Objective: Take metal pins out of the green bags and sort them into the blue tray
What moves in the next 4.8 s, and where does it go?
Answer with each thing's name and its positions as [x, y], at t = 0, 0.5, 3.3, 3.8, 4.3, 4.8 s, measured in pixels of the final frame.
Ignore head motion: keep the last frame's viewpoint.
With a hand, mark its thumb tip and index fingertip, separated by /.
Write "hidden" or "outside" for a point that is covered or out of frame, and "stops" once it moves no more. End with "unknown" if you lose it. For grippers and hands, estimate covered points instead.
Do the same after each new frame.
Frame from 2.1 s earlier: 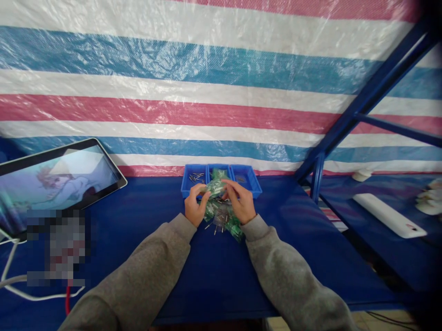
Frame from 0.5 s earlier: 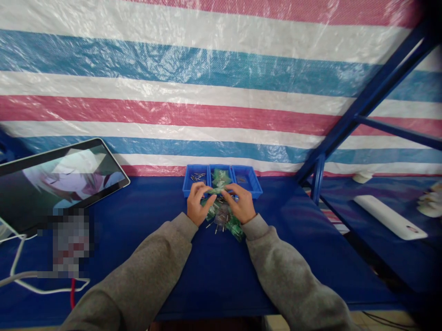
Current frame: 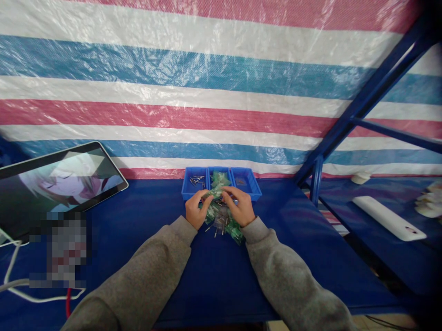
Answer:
small green plastic bag: [216, 193] [213, 195] [215, 231] stops
left hand: [212, 198]/[210, 194] [214, 203]/[214, 194] [203, 194]/[204, 187] [214, 198]/[216, 195] [212, 197]/[213, 199] [211, 197]/[211, 201]
right hand: [224, 195]/[220, 190] [224, 196]/[218, 192] [220, 219]/[222, 221] [220, 193]/[220, 194] [219, 195]/[220, 200] [220, 194]/[218, 195]

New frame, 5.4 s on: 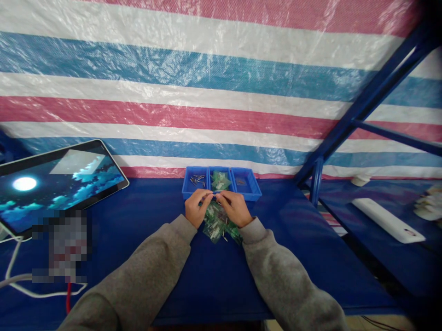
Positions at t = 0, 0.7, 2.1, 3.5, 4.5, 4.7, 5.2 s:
right hand: [217, 196]/[218, 205] [224, 191]/[221, 198] [219, 195]/[217, 194] [221, 195]/[221, 202] [220, 195]/[221, 203] [223, 193]/[222, 202] [221, 194]/[218, 193]

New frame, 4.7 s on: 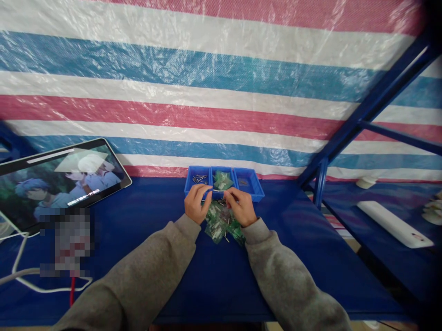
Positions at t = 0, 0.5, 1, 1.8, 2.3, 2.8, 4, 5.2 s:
small green plastic bag: [217, 230] [217, 230] [217, 230] [217, 230] [217, 230] [217, 230] [214, 230] [218, 193]
left hand: [211, 194]/[212, 188] [215, 198]/[217, 196] [216, 197]/[219, 193] [213, 196]/[217, 194] [207, 186]/[209, 174] [203, 189]/[208, 189] [204, 193]/[209, 196] [213, 197]/[213, 187]
right hand: [225, 193]/[225, 202] [223, 194]/[221, 194] [222, 194]/[218, 197] [225, 192]/[220, 192] [223, 195]/[219, 195] [214, 220]/[219, 215] [211, 234]/[216, 215] [223, 194]/[223, 198]

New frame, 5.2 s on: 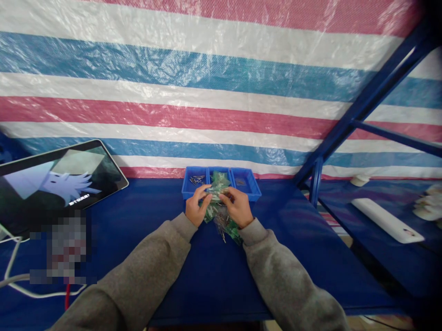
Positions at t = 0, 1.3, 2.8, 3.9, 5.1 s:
left hand: [211, 197]/[210, 187] [210, 195]/[211, 196] [211, 197]/[206, 192] [211, 196]/[207, 193] [209, 196]/[205, 188]
right hand: [220, 194]/[221, 198] [228, 192]/[221, 182] [224, 193]/[217, 187] [221, 198]/[213, 188] [221, 198]/[215, 193]

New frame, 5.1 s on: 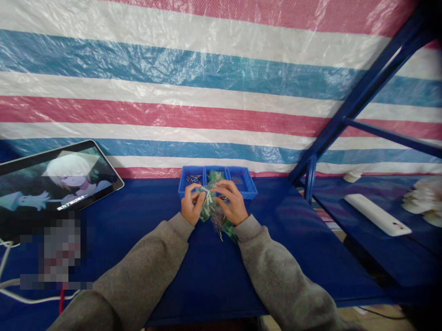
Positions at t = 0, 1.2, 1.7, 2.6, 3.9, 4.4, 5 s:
left hand: [206, 196]/[201, 187] [205, 198]/[210, 191] [205, 195]/[206, 194] [200, 195]/[202, 190] [206, 198]/[208, 192] [202, 196]/[199, 187] [207, 196]/[206, 191]
right hand: [217, 197]/[211, 192] [214, 195]/[217, 190] [216, 195]/[215, 189] [219, 195]/[212, 191] [219, 192]/[216, 190] [222, 193]/[215, 182] [222, 191]/[218, 186]

